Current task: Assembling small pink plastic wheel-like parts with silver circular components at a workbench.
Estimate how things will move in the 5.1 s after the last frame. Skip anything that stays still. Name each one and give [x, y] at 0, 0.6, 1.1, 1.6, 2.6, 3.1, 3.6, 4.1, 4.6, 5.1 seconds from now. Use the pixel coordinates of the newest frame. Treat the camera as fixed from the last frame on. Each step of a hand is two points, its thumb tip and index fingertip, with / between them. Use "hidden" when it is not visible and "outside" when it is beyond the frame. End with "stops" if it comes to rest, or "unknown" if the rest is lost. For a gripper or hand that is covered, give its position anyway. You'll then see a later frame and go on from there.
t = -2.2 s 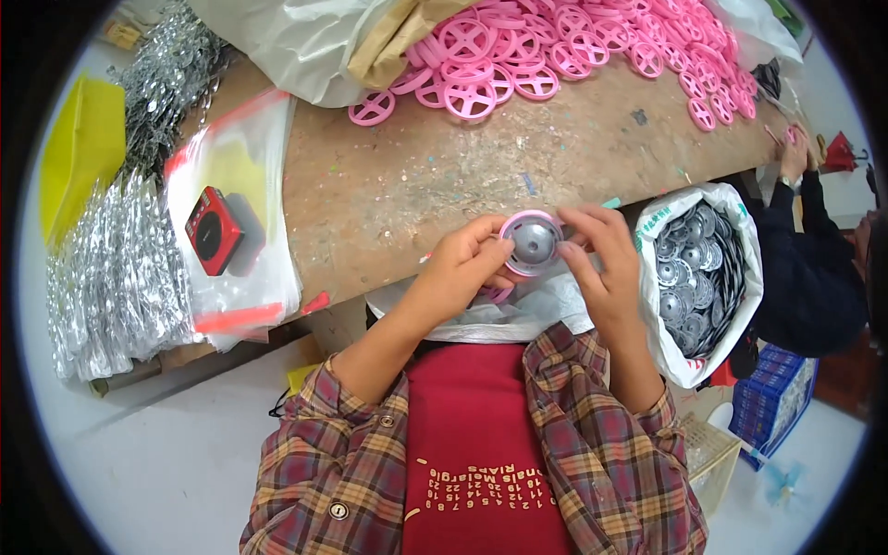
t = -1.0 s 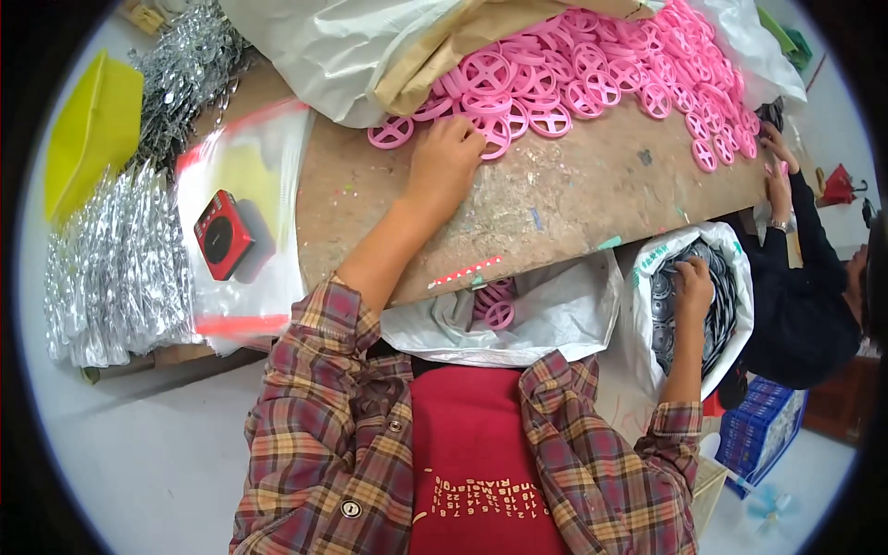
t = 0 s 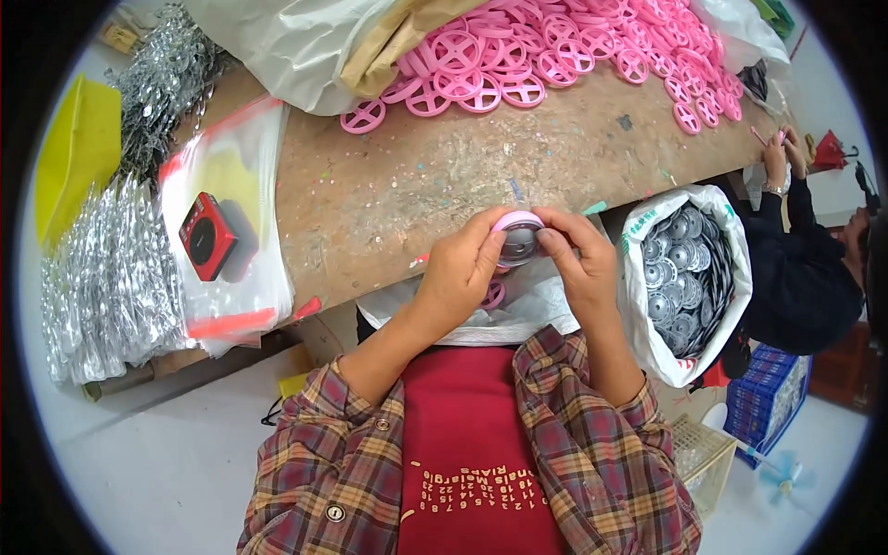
pink plastic wheel: [518, 233] [503, 282] hidden hidden hidden hidden hidden hidden hidden hidden
silver disc: [518, 244] [505, 288] hidden hidden hidden hidden hidden hidden hidden hidden
pink plastic wheel: [362, 115] [362, 115] [360, 115] [514, 212] [499, 285] hidden hidden hidden hidden hidden
pink plastic wheel: hidden hidden hidden [429, 94] [429, 94] [446, 132] [535, 241] [523, 250] hidden hidden
pink plastic wheel: hidden hidden hidden hidden hidden [476, 105] [476, 105] [476, 105] [474, 108] [538, 185]
left hand: [499, 232]/[505, 207] [499, 304]/[507, 256] [373, 133]/[369, 120] [481, 211]/[491, 208] [486, 244]/[491, 209] [444, 158]/[437, 151] [521, 234]/[533, 223] [518, 268]/[516, 225] [480, 148]/[489, 131] [506, 183]/[511, 184]
right hand: [541, 237]/[542, 207] [591, 260]/[591, 246] [663, 254]/[669, 242] [563, 240]/[559, 226] [647, 265]/[651, 251] [674, 274]/[677, 269] [569, 246]/[568, 223] [545, 259]/[543, 232] [655, 288]/[659, 257] [671, 241]/[666, 231]

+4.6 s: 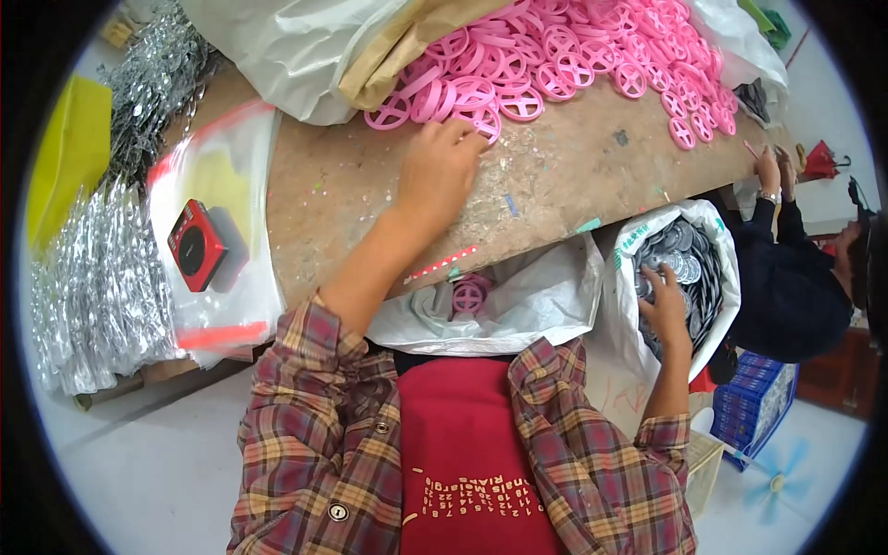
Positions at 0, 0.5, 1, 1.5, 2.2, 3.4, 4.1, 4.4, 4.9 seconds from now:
pink plastic wheel: [477, 125] [541, 208] [530, 259] [503, 305] hidden hidden hidden hidden hidden
silver disc: hidden [646, 246] [525, 264] [501, 308] hidden hidden hidden hidden hidden
pink plastic wheel: hidden hidden hidden [443, 105] [455, 120] [494, 318] hidden hidden hidden
pink plastic wheel: hidden hidden hidden hidden hidden [500, 150] [533, 216] [514, 250] [535, 252]
silver disc: hidden hidden hidden hidden hidden hidden [609, 238] [516, 259] [538, 255]
left hand: [479, 163]/[488, 146] [504, 200]/[509, 201] [511, 266]/[515, 237] [486, 315]/[499, 288] [452, 145]/[442, 137] [509, 293]/[519, 266] [506, 220]/[516, 218] [501, 245]/[513, 233] [526, 283]/[526, 229]
right hand: [645, 301]/[650, 270] [664, 258]/[659, 248] [547, 257]/[540, 245] [605, 289]/[609, 272] [672, 286]/[673, 284] [650, 302]/[655, 284] [633, 242]/[636, 221] [542, 249]/[540, 232] [557, 266]/[561, 236]

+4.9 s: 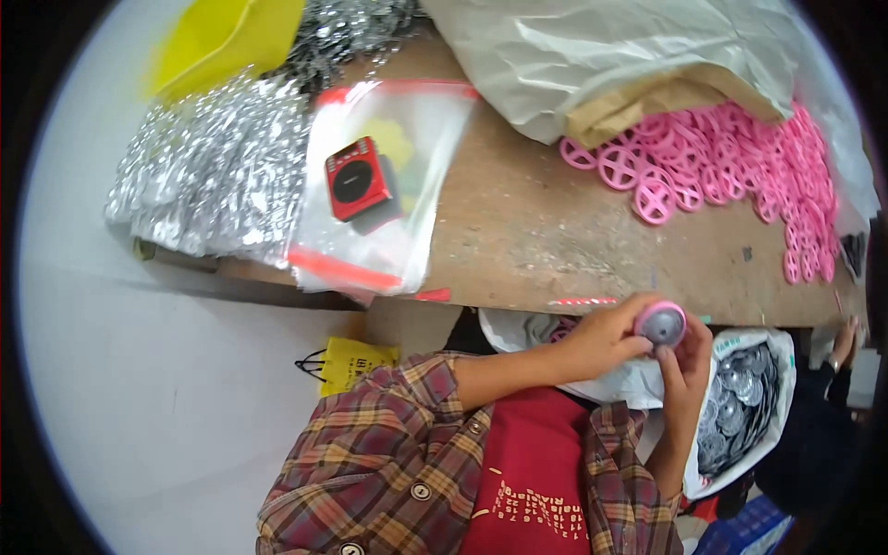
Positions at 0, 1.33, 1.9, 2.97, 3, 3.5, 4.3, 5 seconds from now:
pink plastic wheel: [619, 166] [620, 158] [650, 291] [650, 330] [650, 335] [647, 354] hidden hidden
silver disc: hidden hidden [684, 324] [645, 335] [644, 340] [642, 357] hidden hidden
pink plastic wheel: hidden hidden [665, 204] [665, 204] [665, 204] [665, 204] [664, 203] [666, 306]
left hand: [645, 348]/[661, 303] [623, 190]/[624, 187] [633, 297]/[635, 289] [640, 324]/[649, 312] [639, 327]/[649, 312] [628, 360]/[642, 331] [650, 223]/[654, 208] [662, 305]/[662, 288]
right hand: [672, 344]/[684, 320] [765, 428]/[771, 422] [695, 343]/[701, 336] [663, 350]/[668, 335] [664, 348]/[668, 333] [656, 348]/[655, 347] [702, 428]/[709, 406] [732, 374]/[741, 361]

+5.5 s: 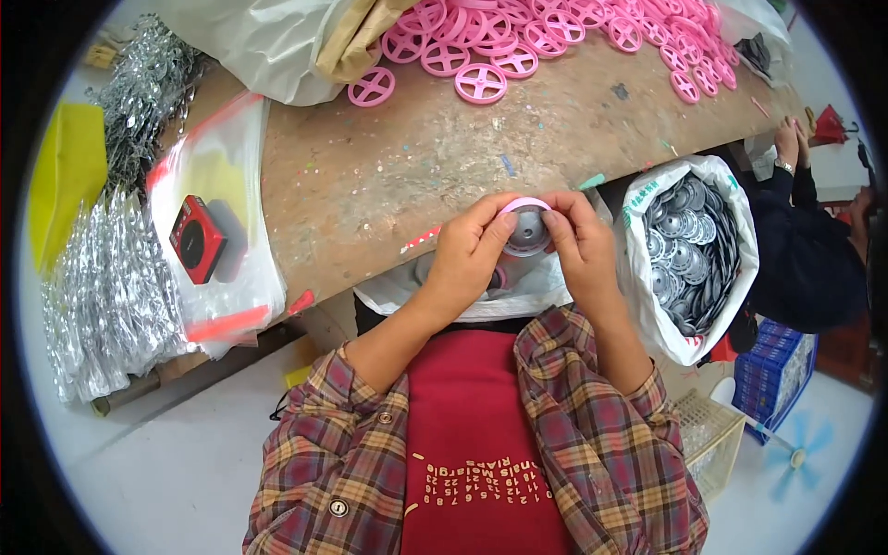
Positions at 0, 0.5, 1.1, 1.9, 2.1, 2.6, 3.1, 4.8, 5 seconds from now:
pink plastic wheel: [526, 221] [517, 263] hidden hidden hidden hidden hidden hidden hidden
silver disc: [526, 230] [518, 270] hidden hidden hidden hidden hidden hidden hidden
pink plastic wheel: [480, 83] [480, 83] [472, 85] [532, 231] [523, 240] [538, 232] [488, 274] hidden hidden
silver disc: hidden hidden hidden [539, 247] [531, 246] [541, 237] [491, 273] hidden hidden
pink plastic wheel: [370, 86] [370, 86] [370, 86] [370, 86] [370, 86] [370, 86] [370, 86] [502, 267] hidden
silver disc: hidden hidden hidden hidden hidden hidden [684, 230] [496, 265] hidden
left hand: [515, 222]/[520, 199] [505, 281]/[512, 241] [481, 109]/[481, 97] [518, 222]/[535, 210] [519, 235]/[532, 219] [521, 253]/[526, 219] [477, 250]/[479, 217] [495, 273]/[500, 236] [455, 111]/[453, 95]
right hand: [549, 215]/[541, 206] [567, 258]/[568, 233] [662, 249]/[667, 233] [532, 272]/[535, 214] [535, 256]/[544, 196] [551, 248]/[548, 232] [674, 224]/[676, 217] [650, 218]/[651, 206] [690, 207]/[700, 204]

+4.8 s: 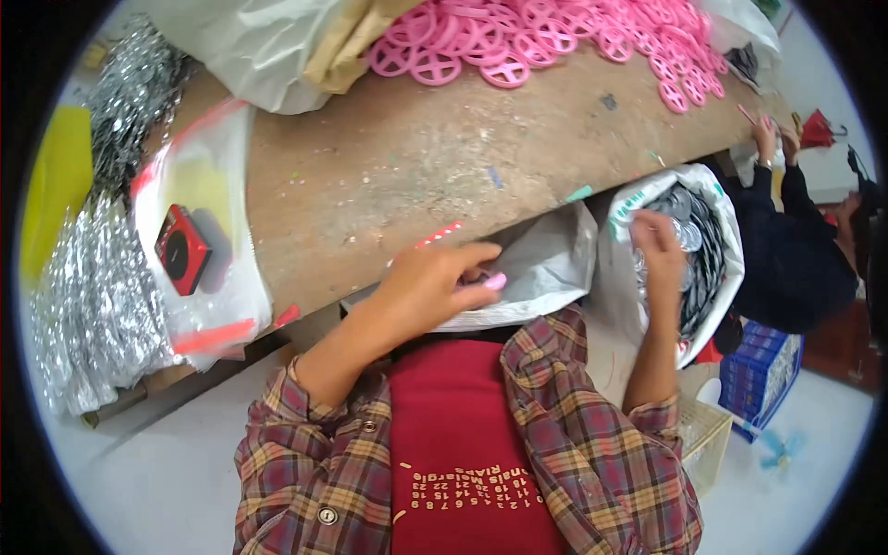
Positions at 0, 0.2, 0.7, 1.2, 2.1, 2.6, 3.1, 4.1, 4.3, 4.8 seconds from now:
pink plastic wheel: [436, 65] [436, 65] [454, 174] [431, 200] [534, 256] [545, 298] hidden hidden hidden hidden
silver disc: hidden hidden hidden [494, 232] [510, 250] [528, 283] hidden hidden hidden hidden
pink plastic wheel: hidden hidden hidden hidden hidden hidden hidden [458, 110] [462, 112] [510, 218]
silver disc: hidden hidden hidden hidden hidden hidden hidden [610, 214] [589, 206] [511, 229]
pink plastic wheel: [391, 57] [391, 57] [391, 57] [391, 57] [391, 57] [391, 57] [416, 77] [371, 138] stops
left hand: [480, 287]/[484, 250] [440, 123]/[437, 107] [457, 175]/[452, 154] [414, 179]/[413, 170] [489, 241]/[505, 215] [506, 284]/[532, 255] [409, 93]/[415, 54] [434, 148]/[438, 120] [453, 137]/[455, 118] [492, 213]/[500, 201]
right hand: [633, 228]/[634, 216] [671, 213]/[682, 210] [681, 244]/[684, 245] [526, 235]/[528, 213] [536, 236]/[537, 219] [585, 283]/[596, 254] [622, 288]/[632, 277] [627, 228]/[628, 213] [603, 215]/[612, 187] [539, 217]/[536, 196]

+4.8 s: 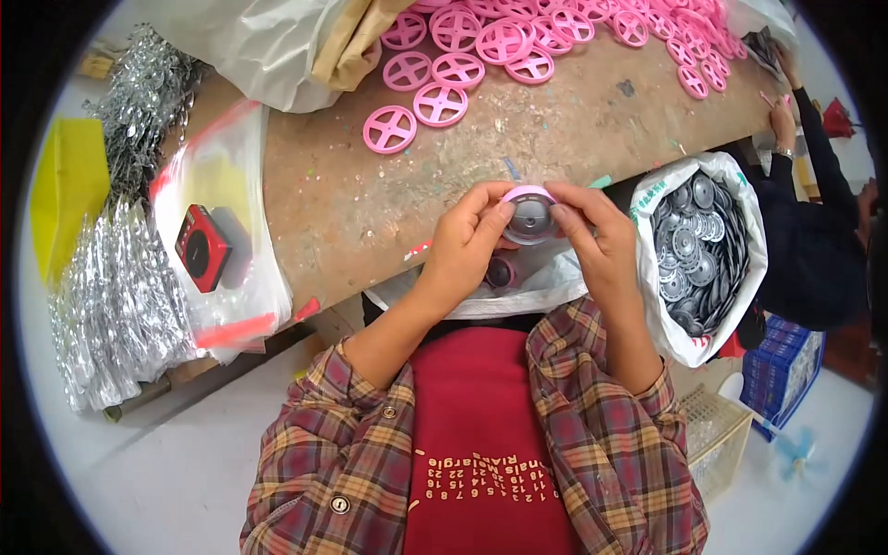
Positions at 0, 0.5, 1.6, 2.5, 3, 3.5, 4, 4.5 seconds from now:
pink plastic wheel: [529, 210] [526, 239] hidden hidden hidden hidden hidden hidden
silver disc: [530, 221] [527, 245] hidden hidden hidden hidden hidden hidden
pink plastic wheel: [440, 104] [440, 104] [553, 220] [532, 236] [509, 269] hidden hidden hidden
silver disc: hidden hidden [579, 190] [534, 239] [511, 268] hidden hidden hidden
pink plastic wheel: [390, 129] [390, 129] [390, 129] [390, 129] [390, 129] [392, 136] [545, 220] [524, 229]
silver disc: hidden hidden hidden hidden hidden [693, 188] [565, 202] [528, 233]
left hand: [510, 204]/[519, 192] [516, 263]/[517, 223] [532, 248]/[541, 216] [520, 233]/[526, 208] [506, 280]/[508, 235] [404, 160]/[399, 146] [536, 249]/[538, 219] [509, 227]/[518, 204]
right hand: [558, 209]/[555, 186] [540, 261]/[544, 226] [596, 205]/[594, 198] [555, 233]/[551, 200] [596, 245]/[592, 225] [684, 198]/[695, 186] [582, 210]/[589, 204] [556, 225]/[557, 203]

